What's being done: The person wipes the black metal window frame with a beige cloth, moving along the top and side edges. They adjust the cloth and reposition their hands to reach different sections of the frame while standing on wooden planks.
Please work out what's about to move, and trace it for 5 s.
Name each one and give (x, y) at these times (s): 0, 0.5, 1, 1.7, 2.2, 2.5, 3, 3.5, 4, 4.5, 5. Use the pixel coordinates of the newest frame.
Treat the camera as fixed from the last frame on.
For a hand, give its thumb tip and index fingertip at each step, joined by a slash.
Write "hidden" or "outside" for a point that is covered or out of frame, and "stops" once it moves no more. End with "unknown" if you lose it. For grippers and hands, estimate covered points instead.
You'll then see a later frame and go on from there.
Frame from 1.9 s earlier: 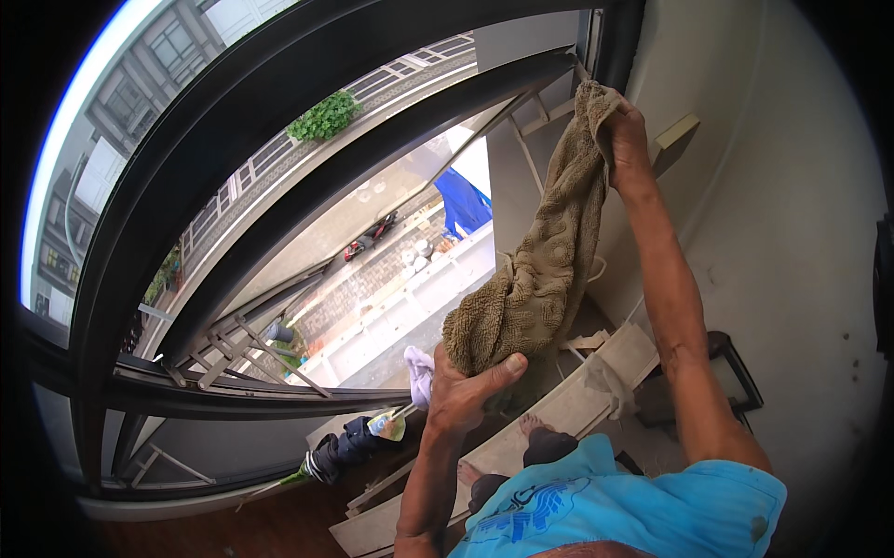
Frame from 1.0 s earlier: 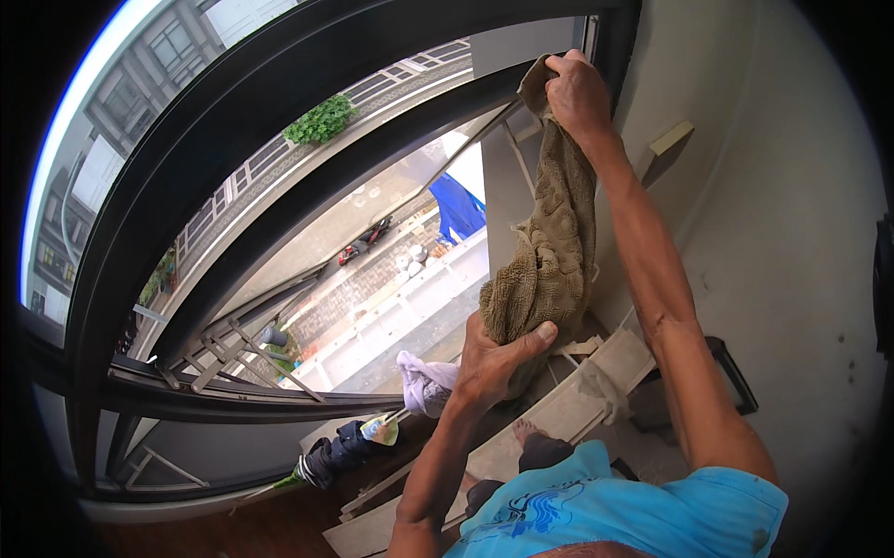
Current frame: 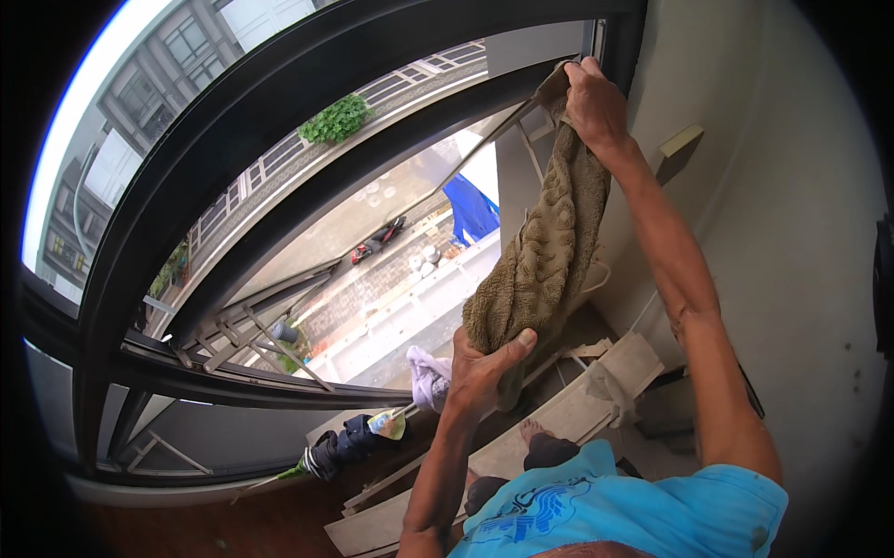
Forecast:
beige cloth: (542, 244) (528, 273) (519, 257) (527, 310) (517, 241) (543, 229) (543, 238) (538, 223) (545, 234) (528, 242) (474, 277)
left hand: (536, 335)/(526, 304) (519, 349)/(492, 299) (531, 261)/(520, 251) (495, 317)/(492, 298) (509, 270)/(494, 253) (557, 206)/(538, 212) (562, 220)/(543, 218) (535, 240)/(527, 233) (541, 263)/(532, 253) (522, 270)/(517, 257) (481, 314)/(477, 299)
right hand: (575, 85)/(569, 74) (590, 113)/(577, 125) (531, 213)/(524, 201) (590, 222)/(577, 221) (592, 92)/(589, 79) (568, 75)/(570, 62) (569, 85)/(571, 61) (571, 79)/(574, 66) (552, 100)/(549, 77) (555, 98)/(551, 70) (444, 157)/(411, 128)

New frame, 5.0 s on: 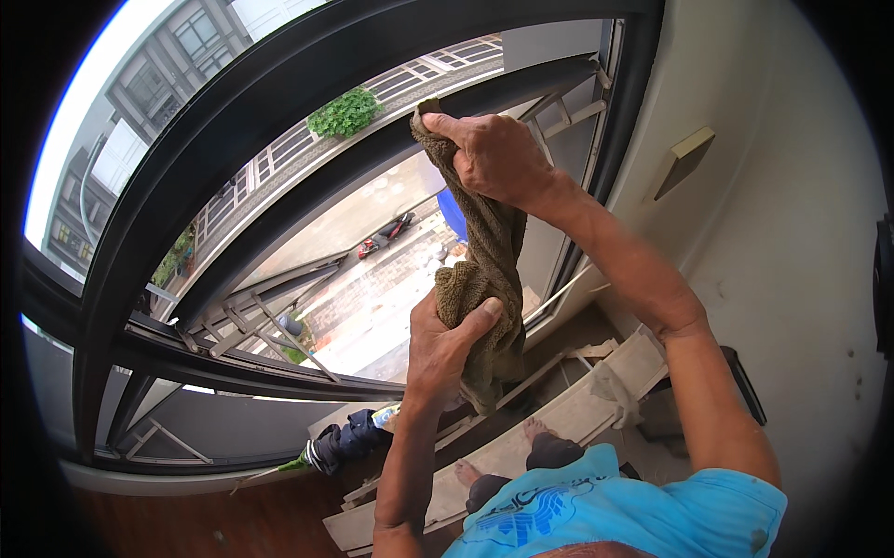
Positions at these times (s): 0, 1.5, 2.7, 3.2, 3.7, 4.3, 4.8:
beige cloth: (492, 265) (562, 229) (575, 244) (559, 253) (472, 387) (493, 360) (505, 271)
left hand: (499, 302)/(494, 287) (559, 266)/(553, 253) (568, 280)/(560, 261) (542, 303)/(533, 276) (436, 422)/(428, 388) (438, 412)/(433, 379) (490, 332)/(480, 299)
right hand: (463, 146)/(431, 117) (594, 99)/(588, 71) (605, 90)/(595, 68) (589, 96)/(580, 79) (502, 316)/(471, 306) (569, 225)/(557, 210) (540, 95)/(538, 88)

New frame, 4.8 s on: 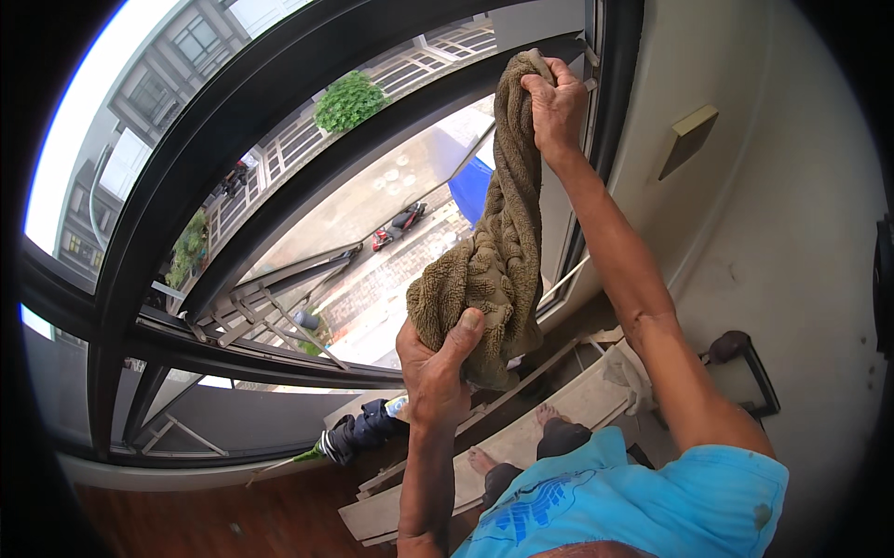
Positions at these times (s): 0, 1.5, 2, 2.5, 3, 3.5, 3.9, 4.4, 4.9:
beige cloth: (496, 251) (360, 460) (348, 456) (371, 348) (365, 358) (346, 374) (312, 401) (381, 358) (414, 350)
left hand: (477, 310)/(469, 278) (339, 496)/(328, 478) (318, 517)/(307, 497) (325, 388)/(328, 361) (342, 393)/(342, 369) (338, 414)/(338, 389) (312, 438)/(311, 419) (357, 414)/(359, 388) (391, 406)/(395, 372)
right hand: (528, 76)/(526, 69) (327, 396)/(317, 391) (353, 311)/(331, 299) (331, 175)/(320, 164) (302, 207)/(291, 202) (261, 249)/(249, 243) (225, 288)/(215, 284) (353, 168)/(319, 163) (386, 144)/(363, 129)

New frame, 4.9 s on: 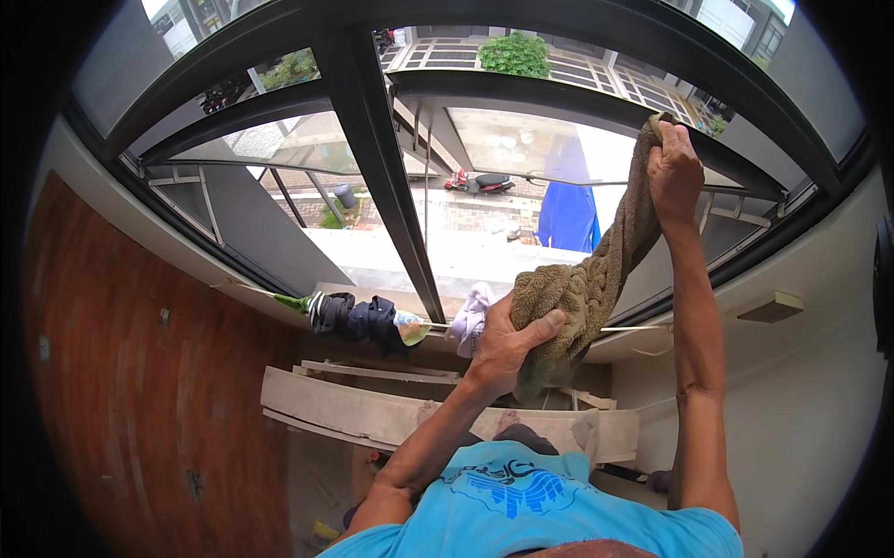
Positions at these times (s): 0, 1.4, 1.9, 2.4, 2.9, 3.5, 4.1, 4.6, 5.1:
beige cloth: (584, 286) (409, 386) (435, 402) (440, 402) (424, 348) (399, 303) (406, 323) (403, 319) (400, 327)
left hand: (560, 313)/(562, 291) (361, 391)/(355, 371) (397, 399)/(390, 380) (408, 402)/(403, 393) (392, 370)/(386, 357) (371, 317)/(368, 303) (393, 337)/(390, 327) (389, 347)/(386, 335) (393, 361)/(390, 350)
right hand: (661, 142)/(658, 119) (517, 308)/(506, 306) (532, 369)/(521, 367) (520, 351)/(510, 348) (463, 251)/(454, 253) (414, 202)/(419, 186) (427, 242)/(430, 237) (430, 237)/(431, 232) (427, 245)/(419, 231)

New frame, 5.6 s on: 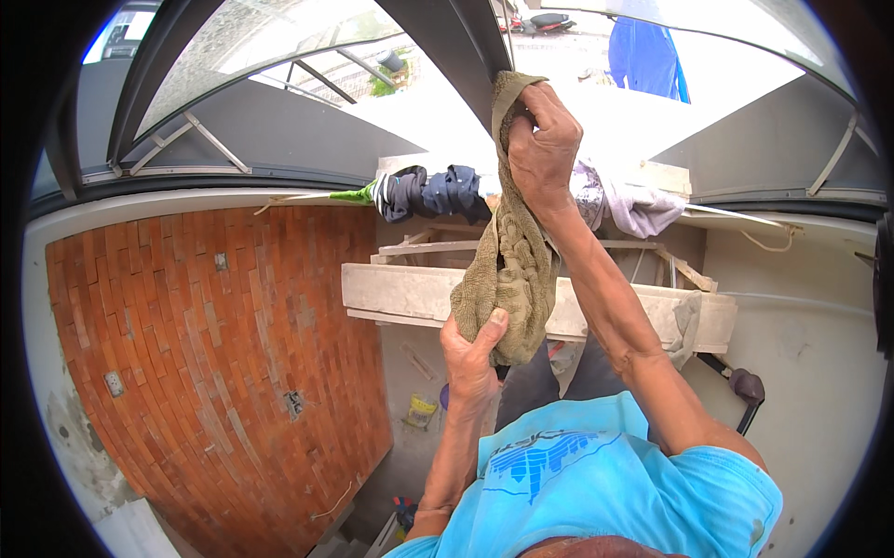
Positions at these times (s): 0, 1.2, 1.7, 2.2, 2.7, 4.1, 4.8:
beige cloth: (508, 251) (499, 257) (476, 235) (467, 243) (491, 287) (508, 272) (513, 275)
left hand: (502, 312)/(496, 289) (496, 305)/(487, 280) (483, 308)/(481, 279) (463, 298)/(460, 272) (464, 331)/(463, 310) (493, 317)/(492, 298) (498, 318)/(496, 298)
right hand: (528, 115)/(510, 87) (508, 118)/(521, 115) (470, 35)/(494, 31) (493, 79)/(514, 73) (551, 175)/(543, 176) (527, 144)/(521, 150) (524, 140)/(521, 146)

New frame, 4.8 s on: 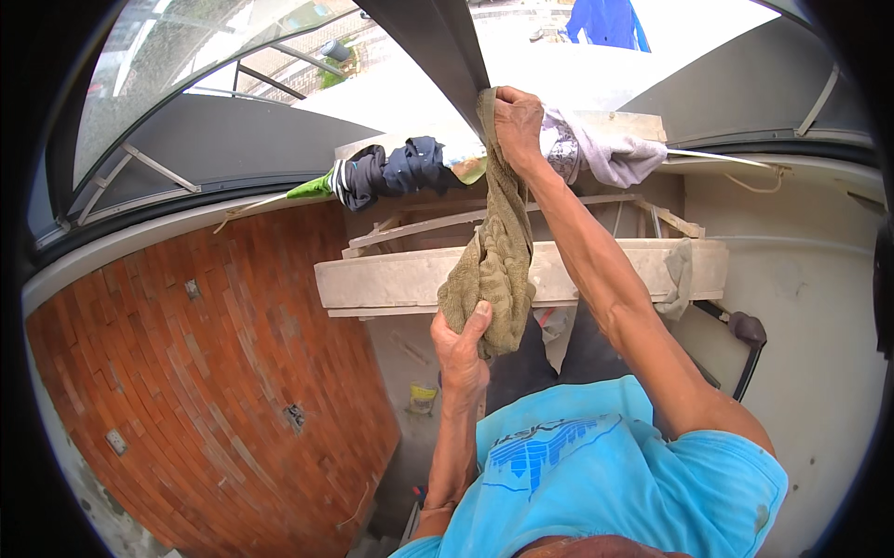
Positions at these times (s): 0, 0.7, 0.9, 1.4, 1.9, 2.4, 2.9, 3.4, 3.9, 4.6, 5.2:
beige cloth: (496, 251) (497, 272) (497, 262) (497, 243) (512, 238) (506, 257) (499, 278) (522, 235) (537, 234) (530, 222) (538, 214)
left hand: (487, 304)/(480, 281) (486, 307)/(482, 286) (488, 301)/(483, 281) (490, 275)/(484, 258) (500, 285)/(496, 270) (498, 279)/(491, 264) (484, 292)/(473, 275) (504, 261)/(504, 251) (528, 254)/(529, 246) (539, 249)/(536, 241) (552, 247)/(552, 236)
right hand: (486, 97)/(484, 105) (501, 159)/(499, 161) (510, 138)/(506, 136) (496, 130)/(484, 125) (489, 122)/(482, 108) (501, 160)/(495, 159) (514, 213)/(512, 218) (522, 151)/(528, 153) (508, 146)/(509, 148) (501, 144)/(498, 143) (496, 132)/(492, 123)

